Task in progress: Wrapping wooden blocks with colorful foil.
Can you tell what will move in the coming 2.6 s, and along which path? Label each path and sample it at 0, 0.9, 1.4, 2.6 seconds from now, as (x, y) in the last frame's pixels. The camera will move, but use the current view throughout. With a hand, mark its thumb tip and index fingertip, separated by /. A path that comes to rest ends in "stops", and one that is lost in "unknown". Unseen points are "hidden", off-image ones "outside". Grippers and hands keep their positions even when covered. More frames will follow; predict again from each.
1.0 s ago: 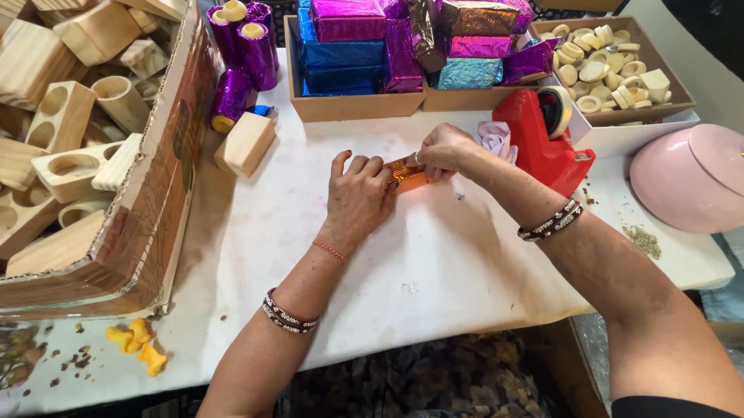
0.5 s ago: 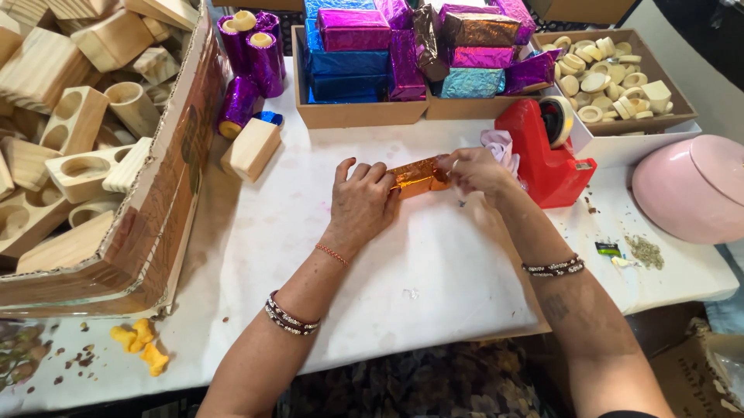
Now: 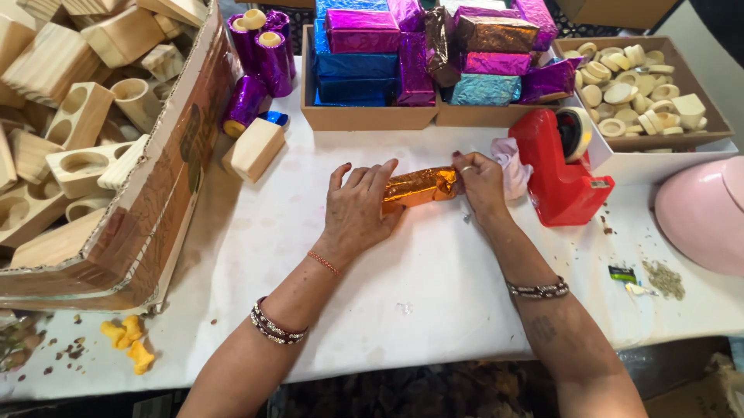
orange foil-wrapped block: (415, 188) (421, 164) (450, 139) (418, 166)
left hand: (397, 207)/(392, 161) (407, 195)/(389, 165) (399, 186)/(380, 165) (390, 191)/(384, 189)
right hand: (457, 155)/(455, 167) (444, 176)/(428, 158) (461, 151)/(451, 144) (438, 184)/(433, 159)

